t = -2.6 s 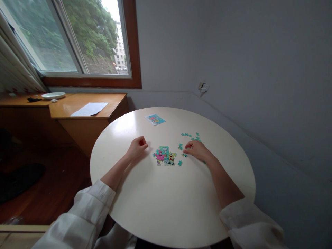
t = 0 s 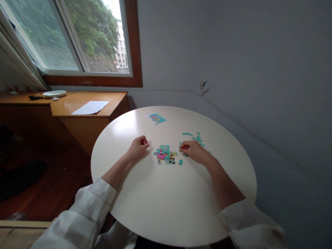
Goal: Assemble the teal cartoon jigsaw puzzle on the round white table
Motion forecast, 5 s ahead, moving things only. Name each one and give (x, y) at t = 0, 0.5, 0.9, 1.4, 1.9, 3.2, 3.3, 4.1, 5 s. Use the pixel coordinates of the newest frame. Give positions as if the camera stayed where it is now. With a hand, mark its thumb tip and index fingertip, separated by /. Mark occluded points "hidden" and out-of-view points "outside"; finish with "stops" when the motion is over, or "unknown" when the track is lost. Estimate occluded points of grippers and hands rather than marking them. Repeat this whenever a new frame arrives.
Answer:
small multicolored puzzle piece: (181, 148) (180, 148) (180, 148) (168, 153) (163, 160) stops
right hand: (182, 150)/(180, 152) (182, 149)/(181, 151) (181, 149)/(180, 150) (168, 154)/(167, 155) (164, 161)/(163, 161) (164, 160)/(162, 162) (164, 161)/(163, 162) (163, 161)/(162, 162) (169, 159)/(163, 163)

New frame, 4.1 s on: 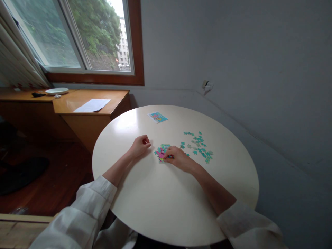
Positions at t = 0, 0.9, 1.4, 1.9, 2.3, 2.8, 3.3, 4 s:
right hand: (164, 160)/(163, 161) (170, 158)/(164, 162) (165, 152)/(161, 145) (156, 159)/(158, 147) (156, 159)/(158, 147) (173, 144)/(170, 143) (184, 147)/(182, 146) (182, 149)/(181, 147)

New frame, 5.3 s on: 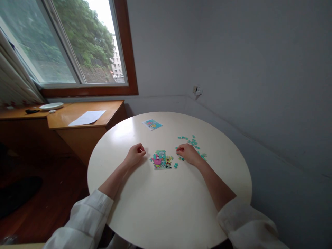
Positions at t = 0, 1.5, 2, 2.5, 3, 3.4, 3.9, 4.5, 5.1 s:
teal and black puzzle piece: (182, 158) (182, 158) (182, 158) (180, 158) (179, 159) (177, 156) (172, 158) stops
left hand: (144, 153)/(143, 153) (146, 151)/(146, 151) (147, 151)/(148, 152) stops
right hand: (177, 153)/(176, 152) (177, 153)/(178, 151) (179, 154)/(181, 154) (181, 160)/(180, 159) (180, 160)/(179, 160) (178, 158)/(176, 158) (171, 159)/(171, 161) stops

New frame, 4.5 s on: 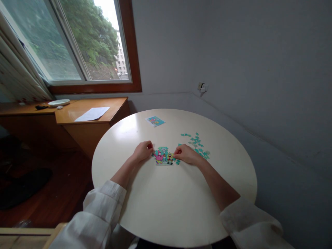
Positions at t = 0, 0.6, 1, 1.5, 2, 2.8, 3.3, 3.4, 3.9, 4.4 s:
right hand: (174, 157)/(175, 157) (174, 157)/(175, 158) (173, 157)/(174, 157) (173, 157)/(174, 158) (173, 157)/(174, 158) (174, 153)/(176, 154) (178, 153)/(172, 159) (178, 152)/(172, 158) (185, 143)/(177, 145) (181, 150)/(180, 149)

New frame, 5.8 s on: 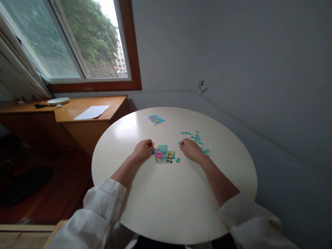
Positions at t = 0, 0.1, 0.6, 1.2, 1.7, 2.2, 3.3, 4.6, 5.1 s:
teal patterned puzzle piece: (181, 145) (181, 145) (180, 145) (180, 146) (181, 148) (177, 153) (176, 156) stops
right hand: (182, 148)/(181, 146) (182, 148)/(181, 145) (181, 147)/(178, 146) (180, 147)/(178, 147) (181, 148)/(181, 149) (177, 152)/(177, 152) (176, 155)/(177, 155) (174, 155)/(179, 155) (178, 163)/(178, 160)

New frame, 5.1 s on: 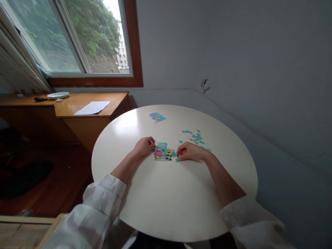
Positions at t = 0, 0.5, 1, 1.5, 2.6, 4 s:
teal puzzle piece: (177, 160) (178, 159) (178, 160) (178, 160) (174, 152) (171, 144)
right hand: (178, 161)/(178, 159) (179, 161)/(178, 159) (179, 162)/(179, 160) (180, 162)/(179, 159) (175, 157)/(174, 156) (172, 145)/(169, 144)

